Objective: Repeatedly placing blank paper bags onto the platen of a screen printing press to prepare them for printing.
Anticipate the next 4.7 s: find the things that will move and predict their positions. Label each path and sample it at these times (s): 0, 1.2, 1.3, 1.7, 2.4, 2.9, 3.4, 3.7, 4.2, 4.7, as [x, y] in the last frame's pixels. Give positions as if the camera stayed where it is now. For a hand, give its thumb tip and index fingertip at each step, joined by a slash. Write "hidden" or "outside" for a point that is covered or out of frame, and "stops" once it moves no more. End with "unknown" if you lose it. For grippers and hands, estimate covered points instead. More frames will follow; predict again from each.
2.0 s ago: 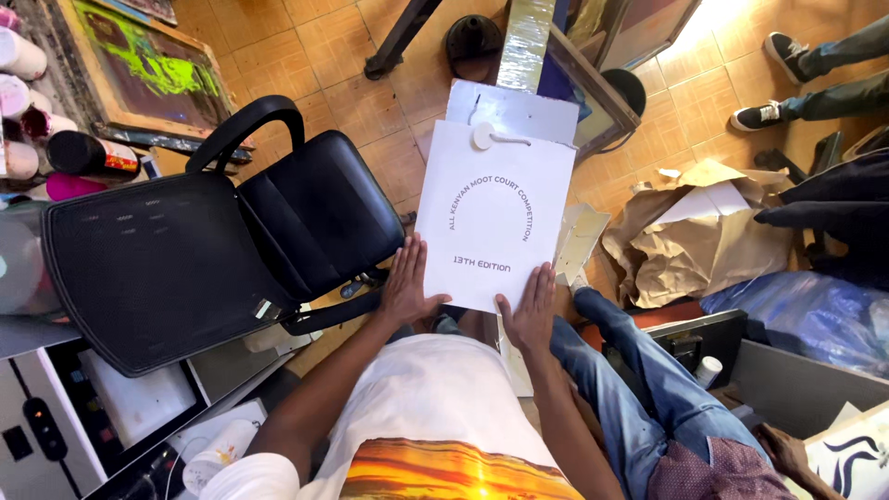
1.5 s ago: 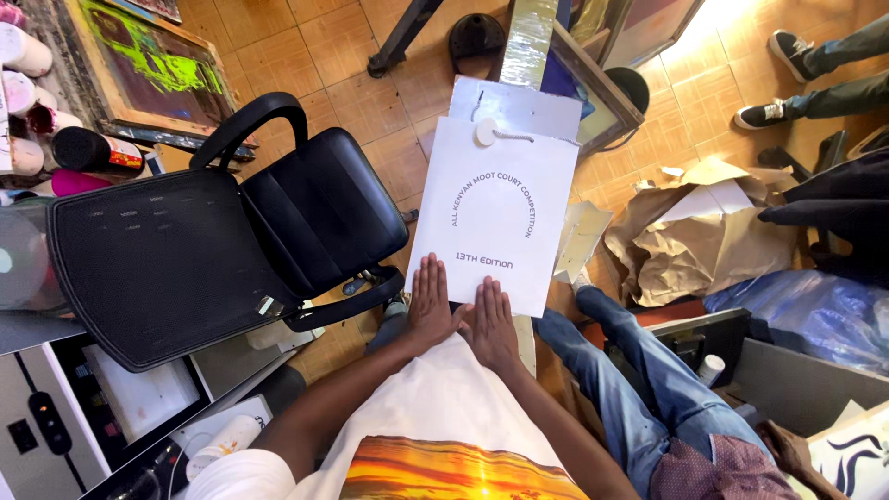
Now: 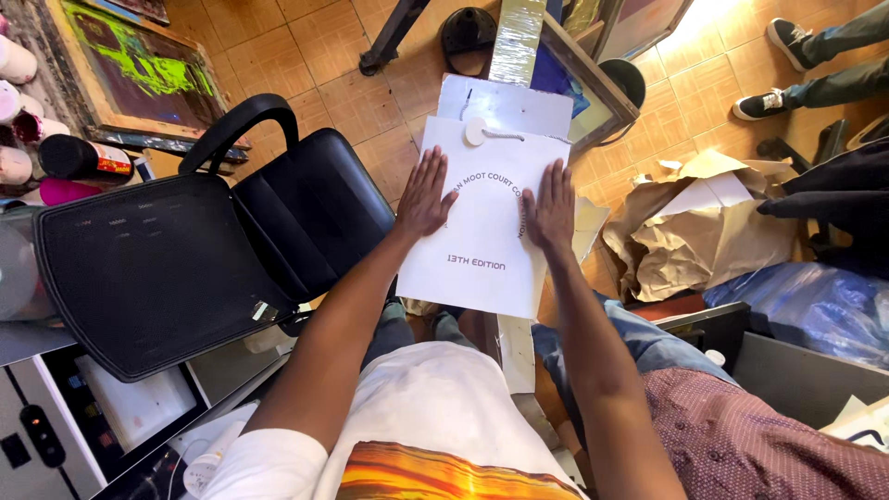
left hand: [458, 190]/[446, 156] [409, 231]/[397, 209] [409, 232]/[398, 209] [430, 185]/[415, 163] [436, 153]/[431, 123] [396, 216]/[392, 203] [430, 249]/[421, 219] [432, 248]/[423, 217] [431, 237]/[421, 204] [434, 226]/[424, 192]
right hand: [525, 188]/[547, 165] [551, 246]/[553, 231] [549, 247]/[551, 231] [554, 203]/[558, 191] [552, 160]/[571, 148] [566, 255]/[557, 248] [522, 265]/[532, 243] [523, 264]/[536, 242] [527, 249]/[543, 226] [529, 241]/[543, 216]

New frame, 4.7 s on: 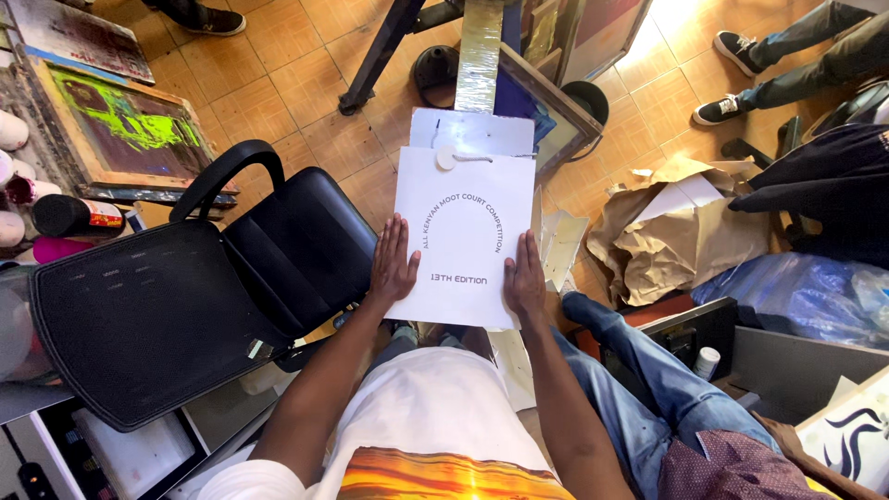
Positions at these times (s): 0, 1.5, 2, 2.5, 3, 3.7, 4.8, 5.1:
white printed paper bag: [463, 236] [452, 226] [452, 223] [453, 225] [444, 226] [360, 209] [164, 25] [164, 25]
rotary screen printing press with platens: [481, 49] [481, 49] [481, 49] [474, 8] outside outside [537, 8] [537, 8]
left hand: [419, 252]/[406, 220] [446, 160]/[434, 129] [437, 163]/[413, 131] [416, 228]/[404, 199] [399, 274]/[386, 245] [299, 243]/[293, 215] [418, 304]/[411, 300] [470, 283]/[465, 257]
right hand: [509, 257]/[520, 232] [476, 164]/[485, 135] [492, 170]/[498, 141] [501, 232]/[509, 204] [488, 286]/[504, 259] [482, 303]/[498, 280] [499, 324]/[500, 317] [484, 313]/[481, 306]

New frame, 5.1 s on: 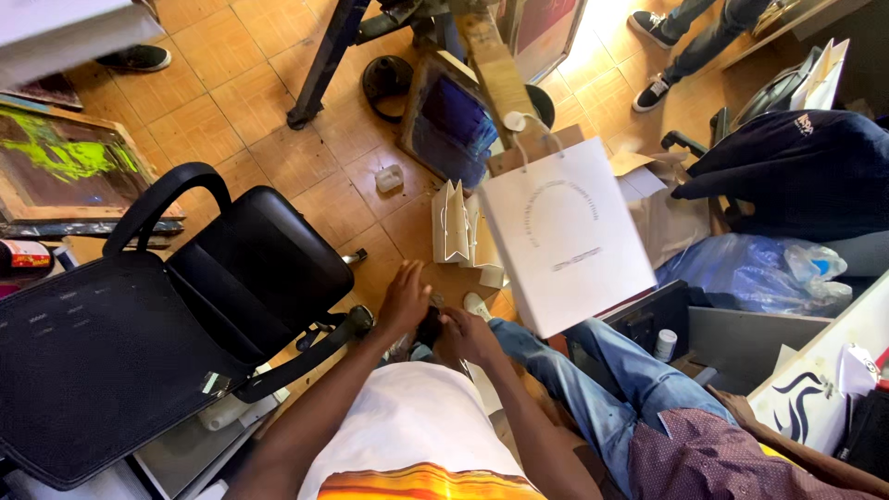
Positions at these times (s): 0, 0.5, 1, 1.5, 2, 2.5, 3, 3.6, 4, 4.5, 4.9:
white printed paper bag: [565, 233] [452, 260] [407, 263] stops
rotary screen printing press with platens: [465, 21] [429, 57] [397, 62] [380, 77] stops
left hand: [427, 289]/[421, 263] [418, 258]/[401, 232] [379, 256]/[359, 226] [380, 256]/[360, 226] [364, 256]/[346, 232] [359, 286]/[337, 263] [389, 330]/[367, 300] [407, 364]/[396, 325] [391, 332]/[369, 299] [388, 279]/[360, 243] [385, 246]/[363, 211]
right hand: [443, 317]/[440, 310] [481, 228]/[477, 215] [433, 225]/[438, 198] [442, 211]/[454, 187] [446, 258]/[461, 233] [447, 289]/[467, 263] [421, 340]/[443, 306] [389, 358]/[394, 321] [423, 326]/[437, 295] [447, 260]/[462, 235] [444, 226]/[459, 203]

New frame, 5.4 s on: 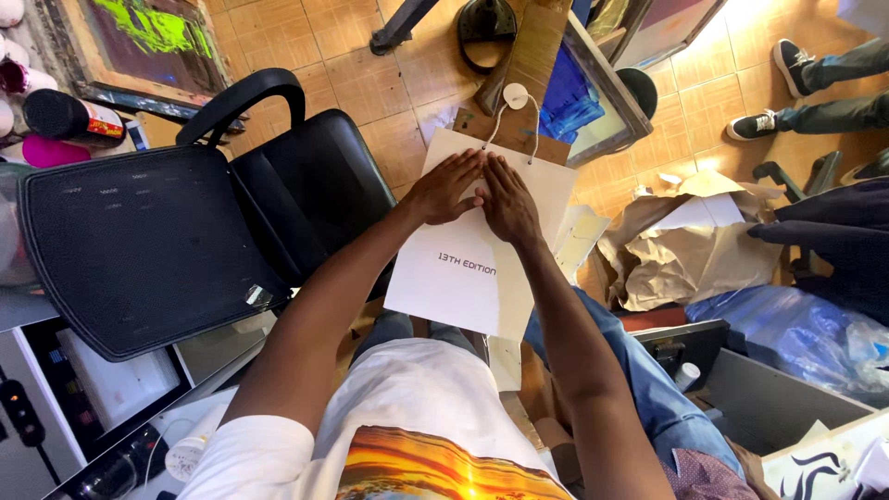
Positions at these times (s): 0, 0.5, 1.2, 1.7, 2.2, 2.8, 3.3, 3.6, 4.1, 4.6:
white printed paper bag: [479, 232] [478, 232] [478, 229] [480, 227] [481, 226] [482, 230] [477, 230] [474, 231] [472, 229] [455, 223]
rotary screen printing press with platens: [538, 36] [538, 36] [538, 36] [538, 36] [538, 36] [538, 36] [538, 36] [538, 36] [538, 36] [551, 6]
left hand: [487, 203]/[484, 165] [473, 200]/[474, 160] [459, 224]/[447, 176] [449, 255]/[427, 212] [444, 272]/[424, 227] [451, 271]/[427, 229] [455, 238]/[436, 194] [455, 225]/[438, 180] [462, 195]/[450, 149] [342, 230]/[323, 211]
right hand: [474, 190]/[482, 161] [505, 198]/[514, 171] [504, 235]/[531, 209] [490, 276]/[522, 249] [481, 293]/[514, 266] [492, 270]/[528, 246] [508, 224]/[540, 197] [507, 208]/[540, 180] [504, 198]/[535, 170] [540, 291]/[565, 277]

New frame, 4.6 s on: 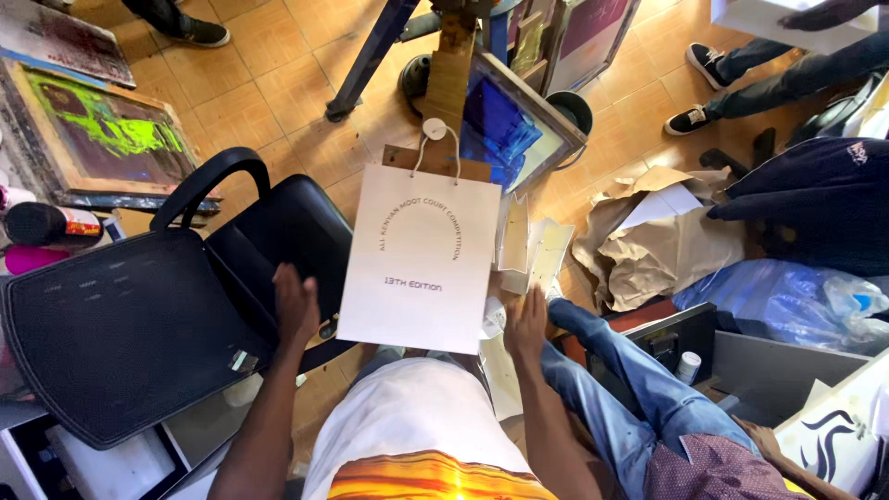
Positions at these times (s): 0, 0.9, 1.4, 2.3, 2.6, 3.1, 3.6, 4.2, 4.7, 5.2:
white printed paper bag: [420, 256] [199, 153] [199, 153] hidden hidden hidden hidden hidden hidden hidden
white printed paper bag: [792, 22] [792, 22] [792, 22] [453, 240] [440, 238] [435, 233] [437, 235] [429, 236] stops
rotary screen printing press with platens: [451, 56] [474, 13] [474, 13] [465, 88] [459, 93] [457, 95] [453, 97] [443, 97] [437, 82] [437, 82]
left hand: [312, 280]/[293, 266] [354, 353]/[352, 351] [372, 327]/[368, 325] [432, 241]/[411, 208] [425, 228]/[405, 194] [418, 247]/[394, 211] [424, 268]/[404, 234] [411, 280]/[383, 250] [418, 286]/[388, 251] [437, 265]/[411, 233]
right hand: [510, 303]/[531, 286] [500, 327]/[502, 336] [497, 340]/[497, 343] [494, 220]/[509, 198] [473, 214]/[492, 186] [462, 243]/[486, 215] [432, 247]/[459, 216] [386, 256]/[398, 216] [397, 288]/[402, 251] [424, 286]/[435, 252]

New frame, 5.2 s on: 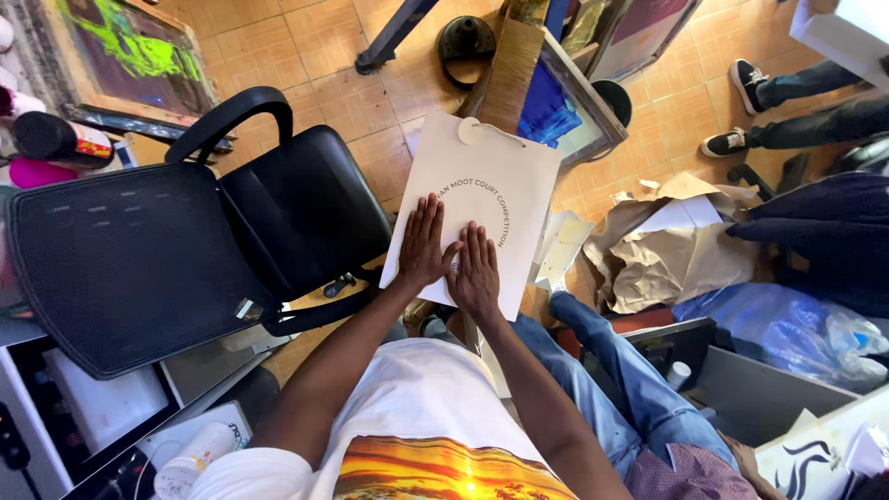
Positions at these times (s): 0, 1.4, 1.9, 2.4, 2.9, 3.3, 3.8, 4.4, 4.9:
white printed paper bag: [469, 215] [465, 210] [464, 210] [467, 210] [469, 206] [459, 210] [379, 171] [228, 27] hidden
white printed paper bag: [845, 35] [845, 35] [845, 35] [845, 35] [845, 35] [845, 35] [845, 35] [845, 35] [686, 245]
rotary screen printing press with platens: [517, 58] [517, 58] [517, 58] [517, 58] [517, 58] [504, 22] outside [582, 1] [604, 46]
left hand: [464, 242]/[442, 204] [510, 242]/[494, 198] [460, 256]/[438, 221] [423, 270]/[395, 240] [421, 266]/[390, 234] [454, 262]/[426, 224] [439, 240]/[414, 201] [420, 299]/[407, 293] [388, 321]/[376, 317]
right hand: [446, 262]/[463, 228] [505, 272]/[528, 253] [460, 235]/[490, 208] [416, 248]/[441, 212] [405, 217]/[427, 179] [442, 203]/[472, 173] [478, 282]/[507, 260] [526, 300]/[553, 289] [564, 229]/[596, 208]

